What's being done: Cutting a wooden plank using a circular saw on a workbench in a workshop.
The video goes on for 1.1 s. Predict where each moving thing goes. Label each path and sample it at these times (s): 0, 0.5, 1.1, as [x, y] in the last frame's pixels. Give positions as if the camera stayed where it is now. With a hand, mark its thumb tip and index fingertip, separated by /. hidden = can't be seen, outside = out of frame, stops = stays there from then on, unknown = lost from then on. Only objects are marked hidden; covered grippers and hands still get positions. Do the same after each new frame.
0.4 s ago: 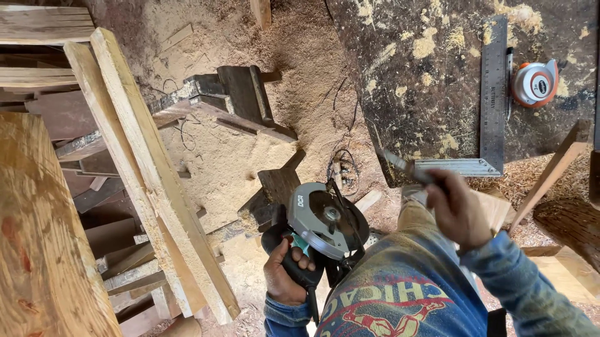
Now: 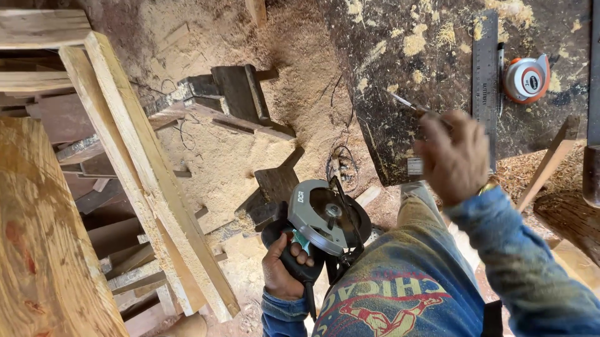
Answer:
right hand: [421, 141]/[423, 125] [329, 206]/[323, 205] [366, 214]/[370, 207]

